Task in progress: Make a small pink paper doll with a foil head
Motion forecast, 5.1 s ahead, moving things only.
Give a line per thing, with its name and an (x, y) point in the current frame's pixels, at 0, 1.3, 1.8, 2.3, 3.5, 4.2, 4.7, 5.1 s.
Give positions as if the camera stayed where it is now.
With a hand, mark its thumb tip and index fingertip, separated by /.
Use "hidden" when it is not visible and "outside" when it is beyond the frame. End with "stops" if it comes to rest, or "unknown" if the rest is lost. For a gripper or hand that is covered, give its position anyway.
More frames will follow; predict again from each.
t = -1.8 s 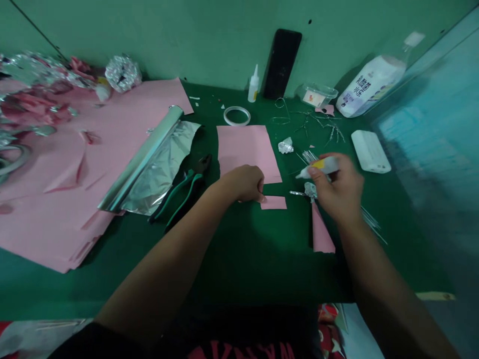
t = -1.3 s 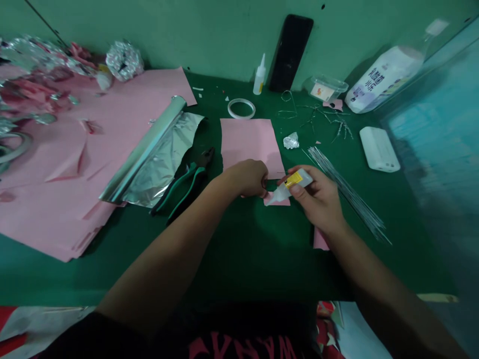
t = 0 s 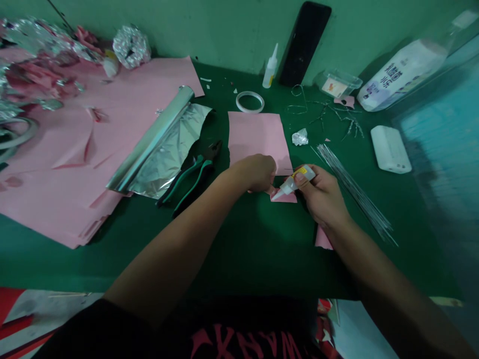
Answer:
small white glue bottle with yellow label: (296, 179) (350, 151) (359, 157) (342, 155) (298, 176) stops
right hand: (294, 172)/(294, 173) (357, 153)/(357, 152) (369, 146)/(360, 151) (332, 158)/(334, 149) (298, 172)/(293, 173) (295, 173)/(291, 176) stops

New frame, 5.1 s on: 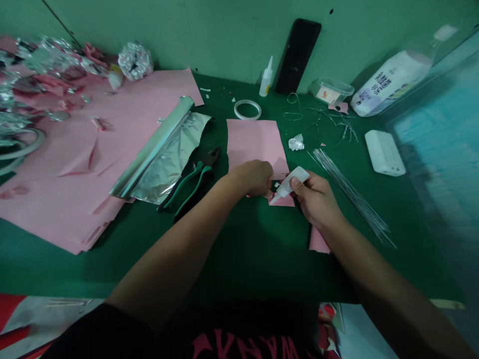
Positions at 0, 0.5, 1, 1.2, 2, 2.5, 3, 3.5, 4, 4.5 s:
small white glue bottle with yellow label: (292, 182) (292, 182) (296, 183) (297, 183) (304, 182) (308, 182) (311, 182) (315, 181) (339, 173) (382, 144)
right hand: (290, 177)/(288, 181) (290, 178)/(288, 180) (293, 179)/(292, 182) (294, 178)/(293, 182) (297, 179)/(299, 182) (301, 179)/(301, 181) (304, 179)/(304, 180) (306, 179)/(306, 180) (334, 171)/(329, 168) (387, 146)/(371, 151)

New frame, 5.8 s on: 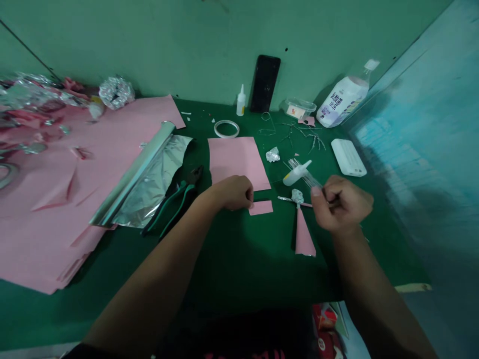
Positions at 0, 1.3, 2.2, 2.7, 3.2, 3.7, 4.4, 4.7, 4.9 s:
small pink paper strip: (260, 207) (280, 187) (279, 190) (280, 194) (277, 193) (277, 193) (276, 202) stops
left hand: (252, 207)/(249, 207) (272, 182)/(272, 183) (275, 186)/(279, 183) (272, 188)/(280, 186) (276, 188)/(276, 185) (277, 191)/(278, 187) (273, 196)/(278, 193) (275, 196)/(279, 188) (282, 183)/(284, 181)
right hand: (310, 191)/(328, 202) (293, 189)/(289, 187) (286, 189)/(283, 184) (285, 188)/(282, 184) (281, 192)/(280, 186) (281, 194)/(280, 188) (279, 200)/(275, 197) stops

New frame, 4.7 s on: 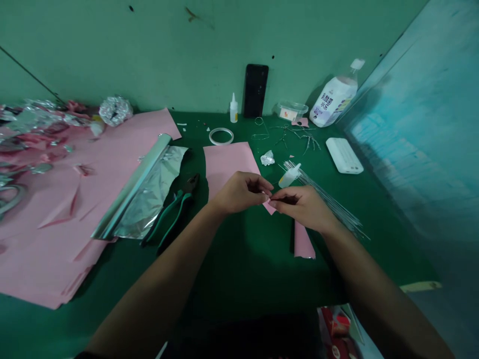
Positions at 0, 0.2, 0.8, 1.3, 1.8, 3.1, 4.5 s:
small pink paper strip: (269, 205) (271, 203) (276, 189) (279, 189) (277, 189) (255, 222) (255, 226)
left hand: (269, 199)/(273, 192) (274, 186)/(277, 184) (249, 160)/(253, 172) (273, 175)/(273, 188) (279, 181)/(288, 183) (244, 218)/(246, 218) (245, 222)/(251, 223)
right hand: (271, 203)/(269, 203) (271, 202)/(270, 202) (278, 190)/(279, 190) (281, 188)/(278, 188) (277, 191)/(277, 190) (261, 218)/(256, 219) (269, 224)/(259, 228)

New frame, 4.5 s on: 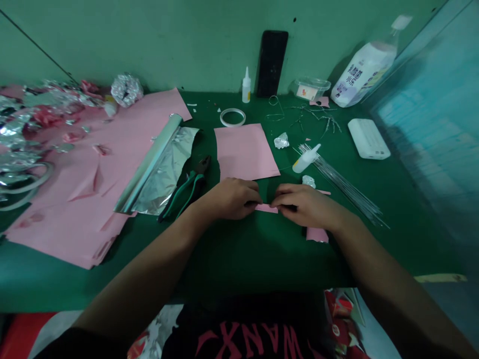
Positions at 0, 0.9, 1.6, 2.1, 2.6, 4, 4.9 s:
left hand: (256, 203)/(262, 205) (257, 203)/(260, 206) (254, 206)/(262, 209) (251, 207)/(261, 210) (251, 208)/(262, 211) (253, 205)/(257, 209) (253, 209)/(257, 214)
right hand: (281, 206)/(270, 210) (276, 206)/(271, 209) (281, 210)/(271, 215) (272, 207)/(267, 208) (274, 208)/(266, 209) (276, 209)/(269, 212) (282, 217)/(270, 218)

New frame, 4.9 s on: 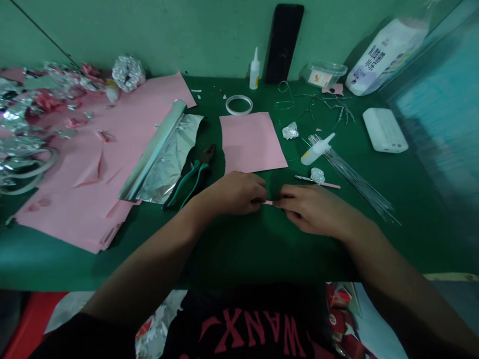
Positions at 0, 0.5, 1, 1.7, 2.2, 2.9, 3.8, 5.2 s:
small pink paper strip: (269, 202) (269, 204) (270, 196) (281, 172) (282, 173) (285, 173) (288, 178) (284, 180)
left hand: (258, 201)/(262, 205) (256, 203)/(261, 208) (261, 191)/(268, 189) (281, 184)/(289, 166) (276, 170)/(277, 168) (278, 173)/(279, 170) (279, 176)/(278, 174) (278, 182)/(282, 179)
right hand: (288, 209)/(275, 210) (283, 207)/(275, 211) (281, 198)/(277, 191) (292, 173)/(292, 167) (294, 171)/(291, 165) (285, 180)/(283, 173) (284, 183)/(279, 175) (292, 180)/(296, 176)

